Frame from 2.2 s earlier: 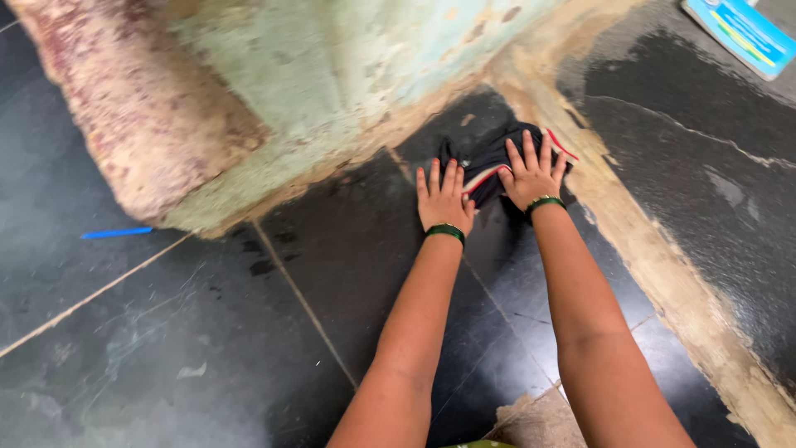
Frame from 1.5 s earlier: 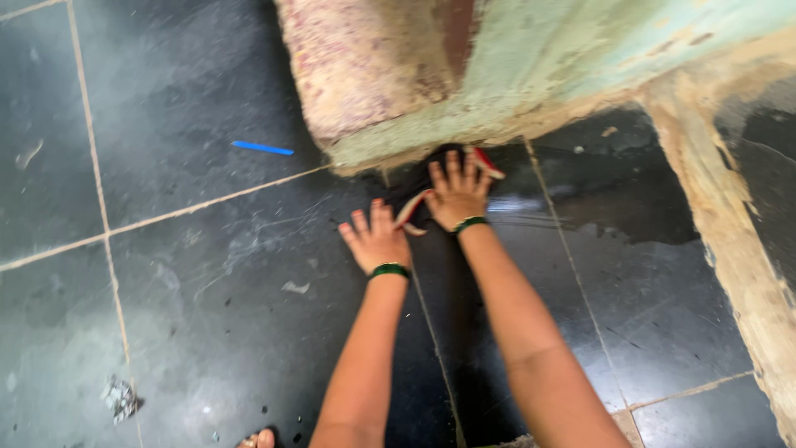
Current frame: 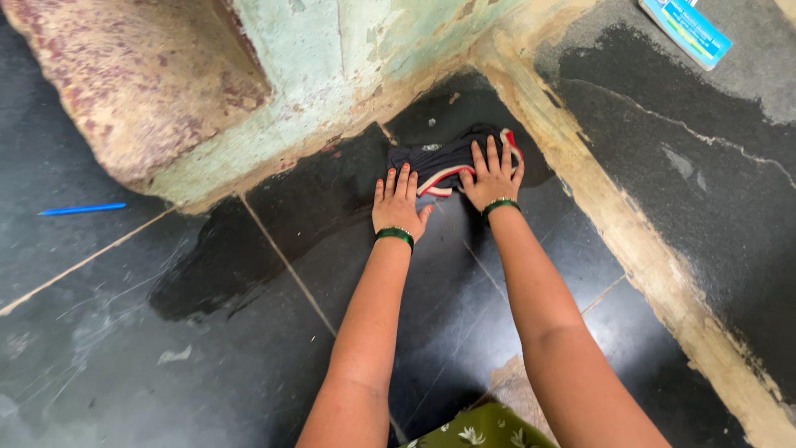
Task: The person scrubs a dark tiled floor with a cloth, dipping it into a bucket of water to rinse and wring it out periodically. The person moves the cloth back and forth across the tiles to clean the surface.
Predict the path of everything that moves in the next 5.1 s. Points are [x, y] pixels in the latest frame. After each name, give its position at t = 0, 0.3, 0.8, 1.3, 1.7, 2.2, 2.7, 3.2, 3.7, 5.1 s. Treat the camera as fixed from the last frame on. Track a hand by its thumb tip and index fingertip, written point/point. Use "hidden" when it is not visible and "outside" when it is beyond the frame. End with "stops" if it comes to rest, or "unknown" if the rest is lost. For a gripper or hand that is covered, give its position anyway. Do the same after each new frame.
dark cloth with red and white trim: [450, 162] [430, 203] [393, 256] [534, 203] [459, 236] [219, 257] [227, 285] [178, 336] [139, 419] outside
left hand: [429, 206]/[412, 171] [403, 236]/[385, 206] [373, 271]/[358, 251] [513, 239]/[511, 207] [441, 237]/[430, 225] [195, 291]/[168, 289] [201, 314]/[174, 318] [153, 382]/[139, 392] outside outside
right hand: [461, 173]/[475, 143] [435, 223]/[451, 190] [401, 282]/[413, 248] [544, 215]/[562, 191] [444, 248]/[483, 234] [245, 290]/[235, 251] [263, 307]/[244, 276] [172, 360]/[189, 299] outside/[161, 383] outside

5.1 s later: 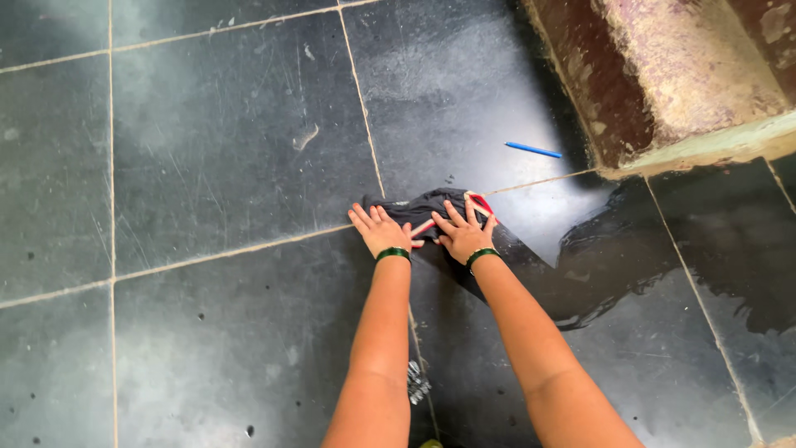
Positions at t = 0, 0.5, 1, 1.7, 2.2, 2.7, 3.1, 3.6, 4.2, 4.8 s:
dark cloth with red and white trim: [425, 213] [424, 215] [458, 255] [533, 204] [565, 202] [567, 221] [475, 261] [420, 256] [443, 288] [506, 295]
left hand: [407, 226]/[374, 206] [405, 229]/[374, 209] [443, 269]/[415, 249] [536, 242]/[509, 221] [550, 229]/[535, 206] [555, 243]/[536, 218] [455, 259]/[436, 238] [421, 307]/[391, 282] [443, 309]/[420, 288] [501, 312]/[482, 285]
right hand: [440, 242]/[434, 217] [441, 233]/[431, 210] [490, 282]/[481, 260] [542, 218]/[538, 199] [577, 215]/[577, 197] [583, 235]/[586, 216] [481, 313]/[484, 286] [431, 270]/[424, 251] [443, 300]/[439, 277] [510, 311]/[509, 286]

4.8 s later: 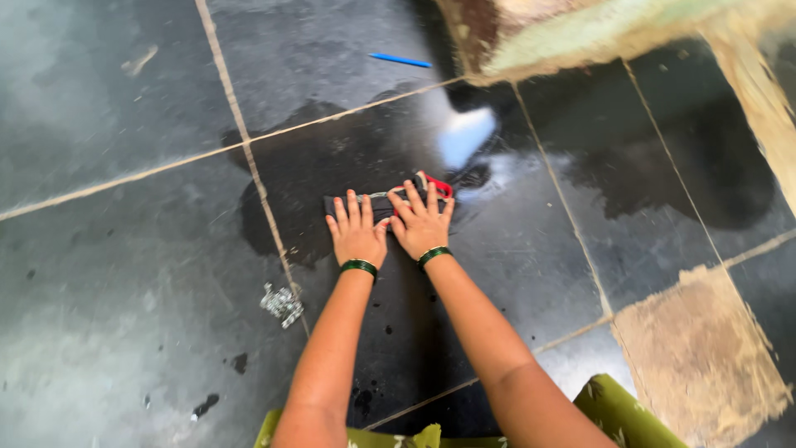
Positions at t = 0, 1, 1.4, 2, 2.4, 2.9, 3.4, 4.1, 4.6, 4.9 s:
dark cloth with red and white trim: [388, 203] [564, 186] [592, 244] [602, 237] [610, 234] [607, 274] [502, 232] [368, 249] [551, 285] [552, 281]
left hand: [383, 221]/[363, 194] [554, 214]/[554, 184] [582, 247]/[586, 215] [588, 250]/[583, 216] [588, 259]/[585, 231] [586, 287]/[582, 261] [488, 247]/[474, 223] [356, 244]/[326, 226] [535, 310]/[526, 273] [534, 285]/[523, 255]
right hand: [392, 219]/[391, 193] [568, 190]/[578, 173] [583, 260]/[604, 247] [599, 245]/[612, 225] [605, 235]/[613, 214] [608, 279]/[622, 264] [504, 234]/[518, 214] [377, 272]/[375, 246] [557, 292]/[573, 271] [544, 292]/[568, 277]

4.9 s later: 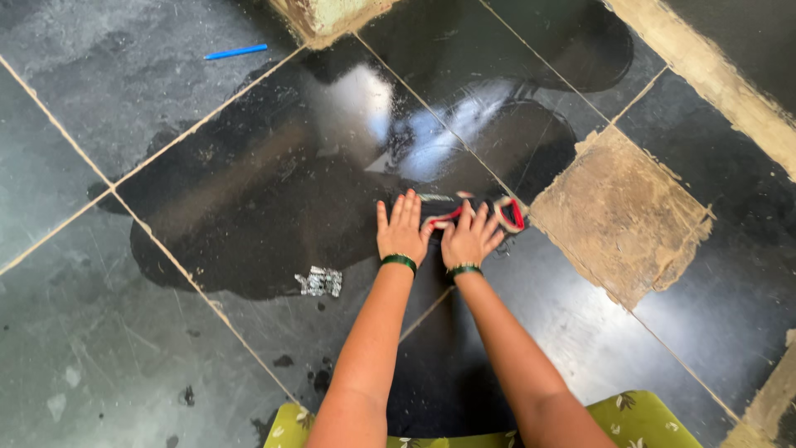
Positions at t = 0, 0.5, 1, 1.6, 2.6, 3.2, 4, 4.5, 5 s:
dark cloth with red and white trim: [450, 213] [362, 152] [565, 211] [668, 240] [596, 183] [558, 98] [659, 163] [683, 225] [693, 235]
left hand: [431, 223]/[414, 196] [337, 164]/[310, 146] [537, 254]/[536, 223] [639, 207]/[635, 205] [571, 201]/[573, 171] [539, 135]/[536, 105] [621, 185]/[637, 160] [645, 239]/[662, 218] [671, 238]/[683, 215]
right hand: [448, 227]/[467, 203] [383, 170]/[373, 153] [590, 225]/[587, 206] [752, 221]/[739, 209] [581, 195]/[592, 175] [550, 109]/[555, 91] [643, 169]/[663, 155] [663, 229]/[687, 220] [687, 231]/[711, 227]

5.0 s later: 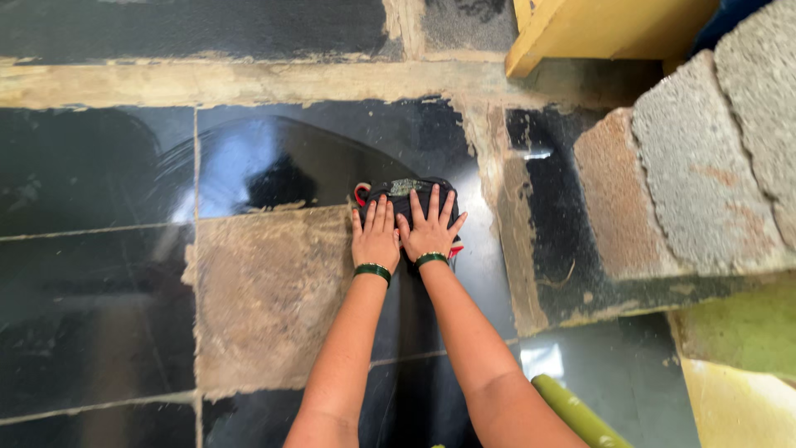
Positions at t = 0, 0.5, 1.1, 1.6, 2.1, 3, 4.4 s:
dark cloth with red and white trim: [408, 212] [414, 159] [415, 165] [340, 189] [138, 231] [210, 228] [510, 208]
left hand: [397, 230]/[387, 202] [405, 180]/[394, 152] [410, 185]/[396, 157] [325, 213]/[311, 184] [147, 250]/[108, 233] [222, 256]/[186, 239] [499, 236]/[491, 201]
right hand: [399, 217]/[414, 191] [405, 161]/[417, 136] [406, 167]/[416, 140] [334, 199]/[353, 165] [137, 232]/[131, 195] [216, 247]/[205, 221] [503, 214]/[523, 188]

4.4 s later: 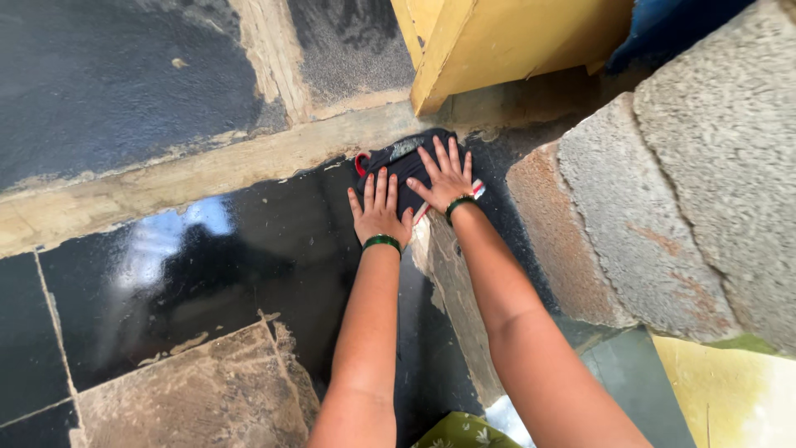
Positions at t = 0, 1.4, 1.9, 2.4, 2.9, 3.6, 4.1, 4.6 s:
dark cloth with red and white trim: [413, 174] [466, 232] [396, 248] [370, 281] [365, 282] [405, 244] [446, 287] [489, 261]
left hand: [409, 210]/[391, 174] [452, 271]/[447, 235] [379, 286]/[367, 255] [349, 304]/[337, 278] [353, 319]/[333, 284] [391, 283]/[382, 247] [414, 307]/[420, 272] [478, 302]/[474, 266]
right hand: [408, 182]/[422, 147] [464, 251]/[495, 220] [389, 273]/[406, 234] [363, 316]/[377, 281] [348, 270]/[381, 245] [396, 241]/[418, 217] [440, 264]/[478, 265] [483, 248]/[504, 223]

